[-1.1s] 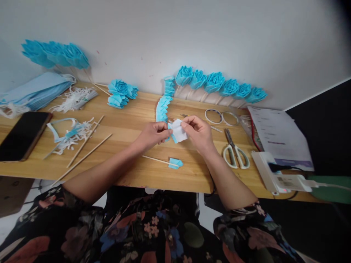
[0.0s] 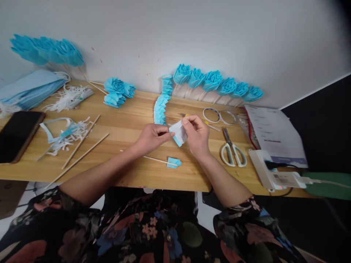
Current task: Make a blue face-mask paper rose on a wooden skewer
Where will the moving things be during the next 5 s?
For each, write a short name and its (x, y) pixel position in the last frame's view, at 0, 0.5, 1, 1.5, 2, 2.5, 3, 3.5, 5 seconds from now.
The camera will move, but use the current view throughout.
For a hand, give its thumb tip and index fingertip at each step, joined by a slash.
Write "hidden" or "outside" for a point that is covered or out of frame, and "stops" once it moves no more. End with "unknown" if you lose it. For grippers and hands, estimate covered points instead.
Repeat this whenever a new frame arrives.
blue and white face-mask piece: (178, 133) (170, 119) (172, 121) (173, 118) (166, 118) (169, 121) (165, 120) (165, 120) (171, 122)
left hand: (175, 134)/(161, 141) (167, 123)/(159, 133) (165, 117)/(157, 130) (174, 126)/(166, 134) (167, 120)/(161, 130) (171, 125)/(164, 131) (167, 122)/(162, 130) (166, 120)/(160, 127) (173, 126)/(164, 135)
right hand: (182, 119)/(181, 123) (177, 122)/(176, 108) (170, 132)/(173, 108) (171, 128)/(176, 106) (175, 130)/(173, 112) (173, 130)/(169, 133) (170, 132)/(168, 133) (178, 127)/(171, 121) (180, 122)/(180, 109)

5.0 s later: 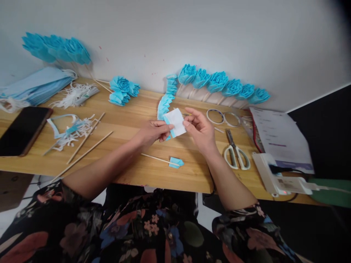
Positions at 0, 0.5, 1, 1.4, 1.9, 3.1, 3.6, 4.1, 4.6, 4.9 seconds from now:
blue and white face-mask piece: (175, 122) (172, 117) (172, 117) (173, 117) (174, 117) (180, 119) (177, 128) (178, 132) (178, 127) (178, 132)
right hand: (184, 122)/(184, 109) (176, 131)/(172, 126) (178, 126)/(178, 127) (180, 124)/(180, 125) (179, 124)/(182, 117) (179, 125)/(181, 110) (178, 127)/(177, 119) (179, 127)/(182, 126) (184, 121)/(180, 113) (178, 128)/(180, 107)

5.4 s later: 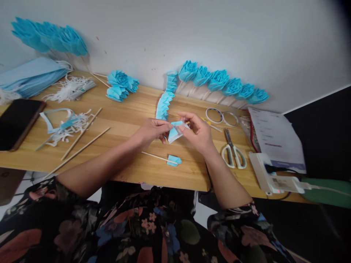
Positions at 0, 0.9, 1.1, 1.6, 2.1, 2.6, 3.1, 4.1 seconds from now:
left hand: (177, 127)/(173, 132) (176, 124)/(172, 128) (177, 122)/(173, 128) (174, 121)/(171, 128) (172, 121)/(170, 127) (174, 121)/(171, 127) (176, 123)/(172, 127) (174, 121)/(171, 125)
right hand: (178, 127)/(175, 116) (180, 126)/(175, 126) (179, 127)/(174, 127) (179, 128)/(173, 128) (178, 128)/(173, 128) (175, 128)/(172, 129) (174, 129)/(171, 131) (170, 128)/(174, 130)

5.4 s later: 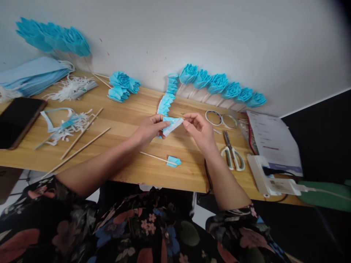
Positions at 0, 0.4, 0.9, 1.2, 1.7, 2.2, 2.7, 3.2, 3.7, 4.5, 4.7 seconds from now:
blue and white face-mask piece: (171, 125) (171, 127) (173, 129) (172, 124) (172, 124) (170, 119) (172, 119) (170, 117) (165, 109) (160, 103) (160, 104)
yellow hot glue gun: (200, 122) (200, 122) (200, 122) (200, 122) (200, 122) (200, 122) (200, 122) (200, 122) (201, 125) (204, 107) (194, 110)
left hand: (174, 124)/(168, 125) (174, 125)/(169, 126) (177, 128)/(170, 129) (175, 123)/(168, 124) (174, 122)/(167, 124) (170, 118)/(165, 121) (173, 119)/(165, 121) (170, 116)/(163, 119) (165, 109)/(161, 112) (160, 101)/(154, 106) (160, 102)/(155, 106)
right hand: (182, 122)/(183, 118) (178, 124)/(177, 124) (180, 121)/(181, 126) (187, 118)/(182, 115) (183, 120)/(179, 118) (175, 130)/(166, 119) (174, 127)/(169, 128) (197, 114)/(194, 109) (197, 132)/(203, 134) (194, 120)/(192, 118) (188, 121)/(187, 123)

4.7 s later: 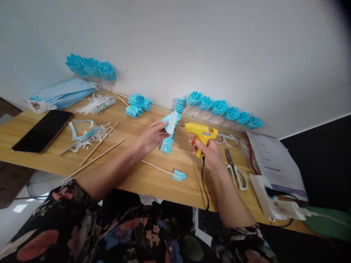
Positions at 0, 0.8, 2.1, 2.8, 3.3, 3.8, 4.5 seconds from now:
blue and white face-mask piece: (171, 122) (172, 124) (173, 126) (173, 127) (174, 127) (174, 128) (173, 130)
left hand: (171, 120)/(166, 124) (172, 122)/(168, 126) (172, 125)/(172, 126) (172, 126)/(173, 126) (173, 127)/(172, 128) stops
right hand: (194, 139)/(193, 140) (193, 138)/(188, 145) (196, 138)/(192, 146) (197, 138)/(192, 144) (197, 138)/(194, 148) (195, 138)/(196, 149) (195, 140)/(193, 142)

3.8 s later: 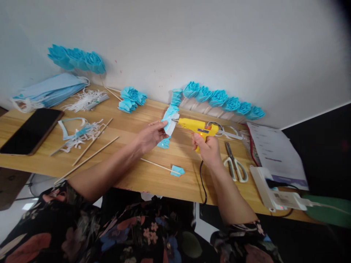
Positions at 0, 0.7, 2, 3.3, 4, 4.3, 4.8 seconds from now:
blue and white face-mask piece: (170, 123) (169, 125) (179, 138) (182, 138) (183, 142) stops
yellow hot glue gun: (199, 128) (198, 130) (203, 124) (174, 120) stops
left hand: (169, 122)/(169, 123) (169, 123)/(171, 124) (179, 135)/(173, 136) (183, 138)/(177, 140) stops
right hand: (193, 133)/(194, 143) (192, 135)/(191, 136) (209, 125)/(194, 121) (202, 130)/(201, 130) (203, 130)/(201, 133) stops

